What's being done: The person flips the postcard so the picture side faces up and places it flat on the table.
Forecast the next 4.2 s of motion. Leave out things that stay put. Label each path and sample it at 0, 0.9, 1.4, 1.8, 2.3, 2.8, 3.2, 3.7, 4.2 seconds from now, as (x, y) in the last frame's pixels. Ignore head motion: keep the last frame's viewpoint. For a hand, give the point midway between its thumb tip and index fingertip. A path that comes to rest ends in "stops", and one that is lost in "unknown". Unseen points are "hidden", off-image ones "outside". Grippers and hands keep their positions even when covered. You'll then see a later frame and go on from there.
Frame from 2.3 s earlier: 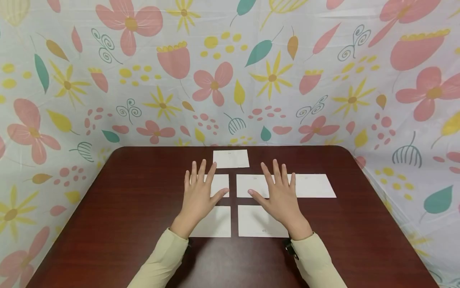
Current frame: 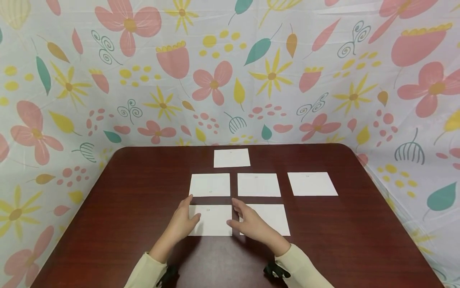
pale pink postcard with red text: (209, 220) (210, 220) (210, 219) (210, 214) (209, 210) (210, 207) (210, 206) (208, 203) (209, 197)
left hand: (203, 205) (201, 209) (200, 208) (198, 207) (194, 203) stops
right hand: (237, 209) (235, 215) (235, 212) (238, 206) (241, 203) (241, 199) stops

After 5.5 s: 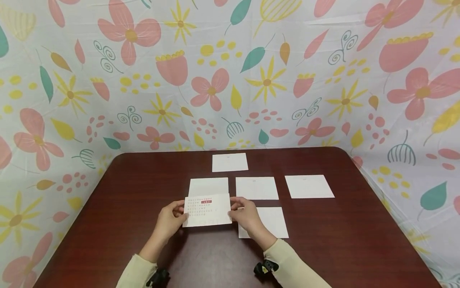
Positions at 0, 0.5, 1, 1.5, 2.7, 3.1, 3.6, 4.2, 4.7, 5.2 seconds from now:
pale pink postcard with red text: (207, 210) (206, 218) stops
left hand: (194, 209) (193, 216) (194, 219) (195, 219) (218, 203) (236, 204) (246, 213) (249, 217) (249, 216) (247, 212)
right hand: (237, 207) (236, 215) (236, 218) (237, 219) (259, 197) (276, 199) (286, 207) (287, 213) stops

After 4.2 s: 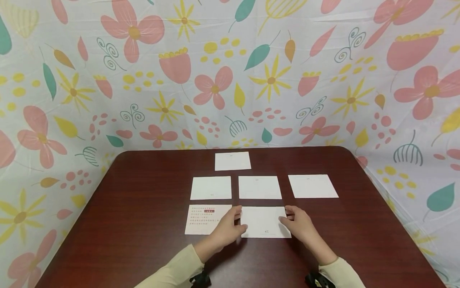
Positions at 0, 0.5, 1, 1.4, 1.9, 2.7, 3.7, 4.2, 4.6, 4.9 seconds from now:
teal postcard with columns of text: (264, 222) (264, 222) (264, 219) (263, 215) (261, 210) (260, 206) (260, 203) (261, 205) (261, 206) (262, 210)
left hand: (252, 216) (252, 215) (250, 212) (247, 208) (244, 206) (243, 207) (241, 203) (244, 202) stops
right hand: (291, 213) (290, 213) (290, 211) (291, 207) (292, 204) (292, 203) (290, 197) (291, 197) (291, 200) (292, 202)

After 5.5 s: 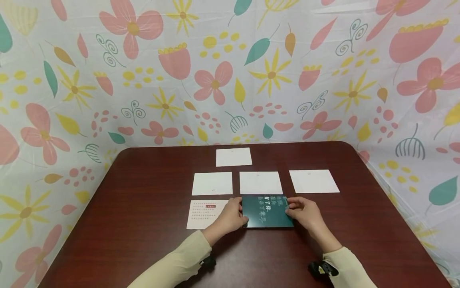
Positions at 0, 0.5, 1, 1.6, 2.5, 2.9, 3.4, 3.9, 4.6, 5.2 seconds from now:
left hand: (252, 208) (252, 209) (251, 214) (252, 211) (221, 178) (205, 174) (201, 177) stops
right hand: (295, 206) (293, 209) (292, 209) (292, 209) (261, 179) (247, 170) (237, 176) (233, 179) (236, 178) (238, 177)

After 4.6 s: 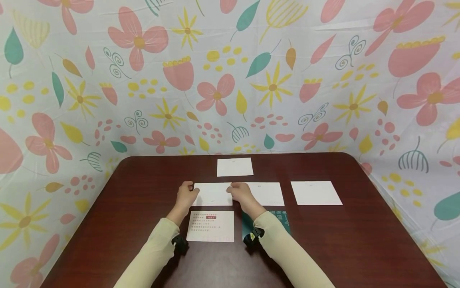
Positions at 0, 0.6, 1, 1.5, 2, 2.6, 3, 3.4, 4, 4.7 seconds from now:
teal postcard with four large characters: (213, 194) (213, 192) (212, 191) (212, 189) (212, 186) (212, 183) (214, 185) (214, 186) (213, 188) (212, 192)
right hand: (237, 187) (238, 187) (238, 186) (238, 183) (239, 181) (240, 175) (240, 177) (241, 179) (240, 184) (238, 190)

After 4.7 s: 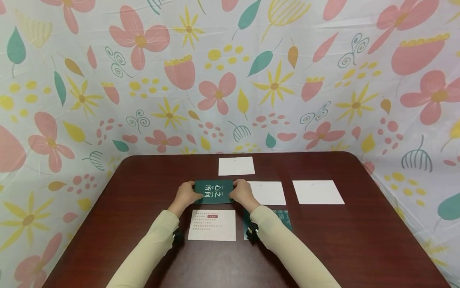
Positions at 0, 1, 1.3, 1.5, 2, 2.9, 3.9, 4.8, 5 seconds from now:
left hand: (206, 189) (211, 187) (223, 184) (232, 182) (247, 184) (254, 188) (249, 188) (249, 185) (248, 184)
right hand: (239, 189) (242, 187) (250, 183) (257, 182) (274, 181) (286, 188) (290, 187) (292, 185) (293, 182)

